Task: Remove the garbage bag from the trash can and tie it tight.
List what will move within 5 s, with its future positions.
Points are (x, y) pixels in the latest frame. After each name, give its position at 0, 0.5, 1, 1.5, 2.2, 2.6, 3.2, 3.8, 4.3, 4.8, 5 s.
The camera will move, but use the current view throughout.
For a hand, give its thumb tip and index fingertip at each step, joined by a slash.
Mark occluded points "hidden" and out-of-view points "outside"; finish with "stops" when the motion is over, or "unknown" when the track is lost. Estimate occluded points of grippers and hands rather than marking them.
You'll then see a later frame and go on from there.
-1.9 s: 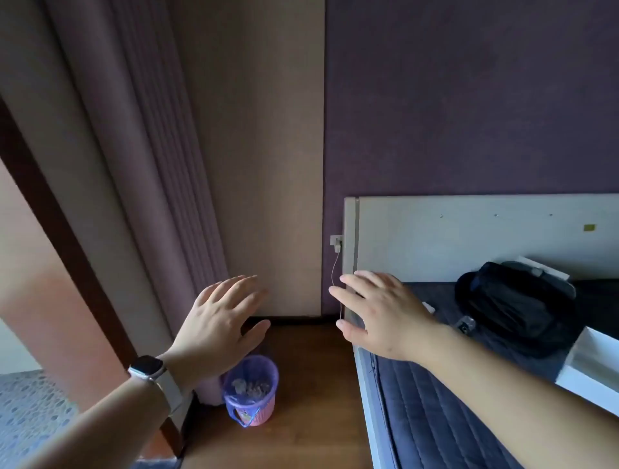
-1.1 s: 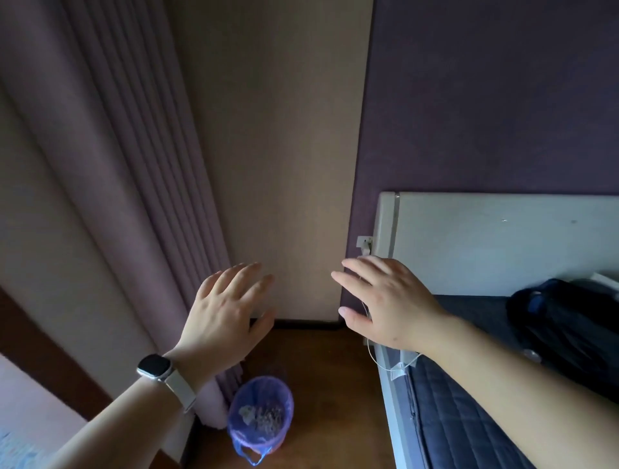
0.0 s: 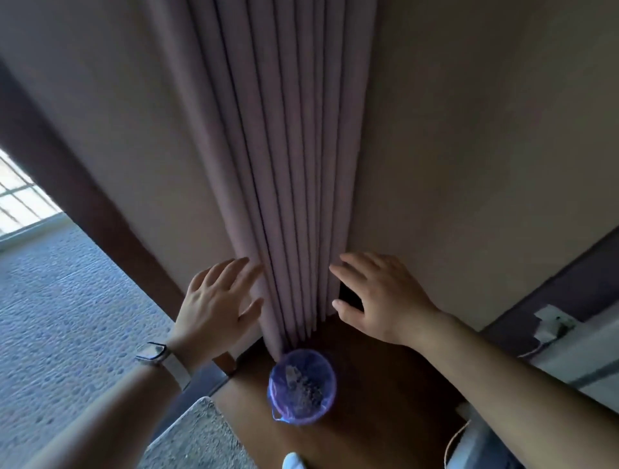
left hand: (259, 300)/(258, 269) (237, 327)/(232, 302) (294, 359)/(286, 341) (301, 408)/(293, 393) (288, 430)/(277, 414) (297, 425)/(289, 416) (276, 427)/(276, 428) (272, 423)/(276, 416) (273, 397)/(275, 404) (274, 397)/(277, 401) (270, 396)/(271, 396)
right hand: (337, 302)/(337, 268) (296, 304)/(293, 281) (325, 341)/(320, 329) (338, 381)/(333, 367) (341, 382)/(335, 365) (341, 385)/(335, 364) (341, 376)/(342, 375) (337, 380)/(334, 379) (323, 362)/(321, 354) (322, 360)/(324, 360) (323, 356)/(323, 358)

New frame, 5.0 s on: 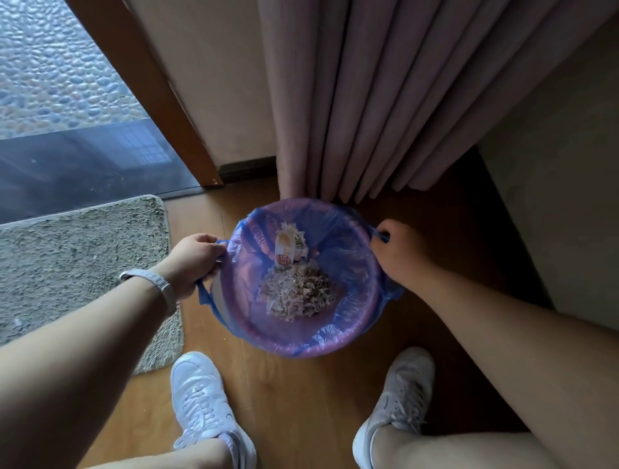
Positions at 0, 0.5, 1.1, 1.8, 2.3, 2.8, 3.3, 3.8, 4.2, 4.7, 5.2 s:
blue plastic garbage bag: (301, 278) (301, 283) (305, 296) (302, 277) (302, 275) (305, 294) (298, 340) (279, 284) (293, 325) (289, 398) (290, 338)
left hand: (228, 246)/(230, 248) (238, 229)/(235, 227) (262, 222)/(259, 243) (262, 204)/(267, 205) (251, 214)/(260, 202) (201, 283)/(202, 290) (245, 258)/(243, 260) (248, 219)/(261, 206) (265, 298)/(272, 273) (294, 344)/(305, 303) (260, 250)/(269, 268)
right hand: (375, 235)/(375, 239) (347, 222)/(351, 230) (353, 251)/(359, 257) (347, 212)/(363, 198) (366, 209)/(368, 210) (392, 286)/(397, 279) (317, 292)/(315, 284) (295, 225)/(287, 218) (312, 269)/(304, 251) (289, 336)/(264, 312) (306, 250)/(291, 260)

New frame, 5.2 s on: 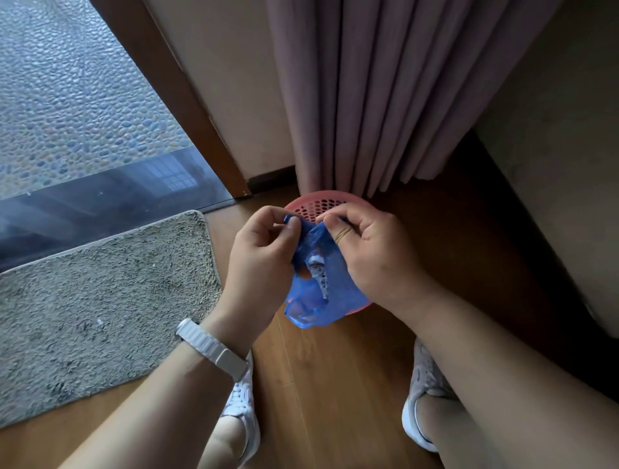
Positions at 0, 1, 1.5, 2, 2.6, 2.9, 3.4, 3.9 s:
blue plastic garbage bag: (321, 280) (332, 290) (324, 286) (324, 272) (333, 238) (344, 227) (330, 256) (315, 220)
left hand: (295, 220)/(302, 229) (333, 244)/(316, 245) (322, 236)/(303, 242) (315, 225)/(313, 223) (250, 201)/(241, 204) (239, 203)/(234, 205) (327, 216)/(328, 203) (318, 178)/(320, 173)
right hand: (326, 215)/(316, 224) (340, 240)/(317, 241) (319, 270)/(313, 229) (324, 231)/(321, 226) (422, 178)/(412, 179) (483, 174)/(474, 172) (333, 209)/(328, 203) (317, 199)/(319, 182)

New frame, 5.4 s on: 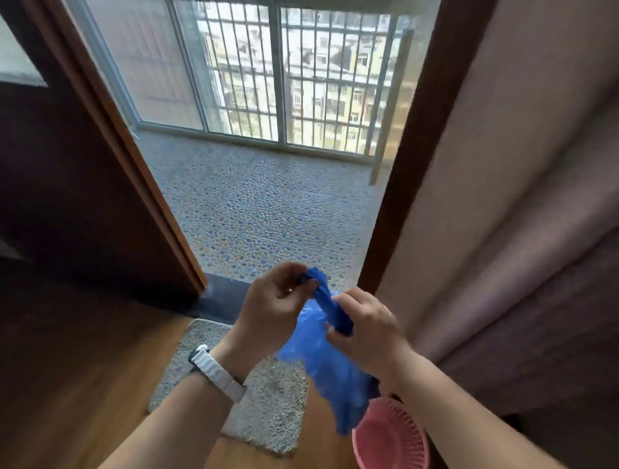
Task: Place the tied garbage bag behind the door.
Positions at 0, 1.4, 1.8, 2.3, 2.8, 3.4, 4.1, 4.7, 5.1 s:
blue plastic garbage bag: (327, 356) (62, 196) outside outside outside outside outside outside outside
left hand: (315, 283)/(317, 280) outside outside outside outside outside outside unknown
right hand: (330, 327)/(332, 311) (42, 194)/(31, 182) outside outside outside outside outside outside unknown

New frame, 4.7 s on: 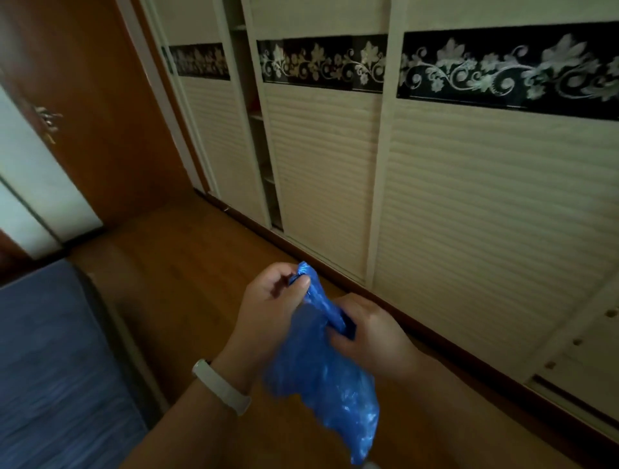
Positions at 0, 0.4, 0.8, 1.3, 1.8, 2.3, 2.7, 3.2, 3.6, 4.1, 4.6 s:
blue plastic garbage bag: (323, 369) (330, 261) (275, 235) (181, 201) (151, 189) (143, 154) (130, 151) (88, 139) (71, 145) (67, 133) (48, 139)
left hand: (305, 280)/(310, 280) (318, 206)/(323, 205) (269, 191)/(272, 188) (179, 169)/(181, 167) (142, 163)/(146, 164) (129, 135)/(131, 136) (118, 134)/(120, 134) (77, 123)/(81, 125) (58, 130)/(60, 129) (55, 121)/(57, 120) (37, 128)/(39, 128)
right hand: (327, 334)/(323, 313) (319, 242)/(326, 235) (268, 219)/(269, 214) (183, 191)/(183, 185) (148, 177)/(152, 177) (136, 147)/(136, 145) (124, 146)/(121, 141) (85, 135)/(85, 133) (67, 141)/(65, 138) (62, 130)/(62, 128) (46, 137)/(45, 135)

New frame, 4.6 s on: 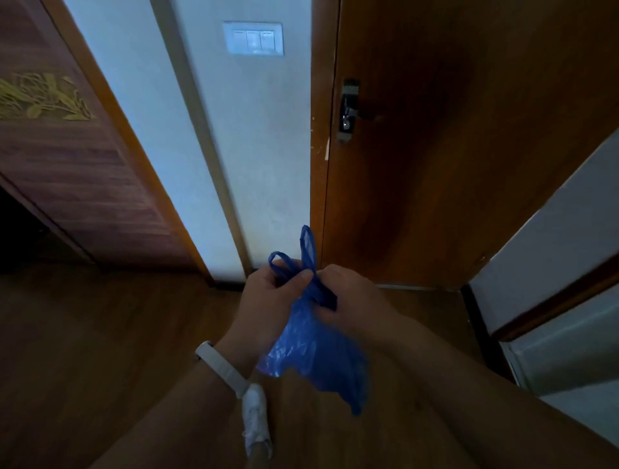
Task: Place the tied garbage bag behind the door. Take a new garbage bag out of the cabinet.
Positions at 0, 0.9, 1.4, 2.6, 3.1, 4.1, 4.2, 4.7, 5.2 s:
blue plastic garbage bag: (313, 344) (234, 208) (272, 250) (281, 268) (262, 253) (262, 253) hidden hidden hidden
left hand: (306, 273)/(313, 270) (240, 182)/(245, 184) (270, 241)/(270, 238) (277, 265)/(277, 261) (266, 249)/(270, 241) (379, 259)/(396, 243) (431, 294)/(450, 276) outside unknown
right hand: (312, 303)/(316, 292) (242, 204)/(245, 196) (276, 260)/(276, 249) (289, 272)/(291, 265) (286, 248)/(294, 248) (407, 275)/(432, 261) (468, 317)/(499, 300) unknown

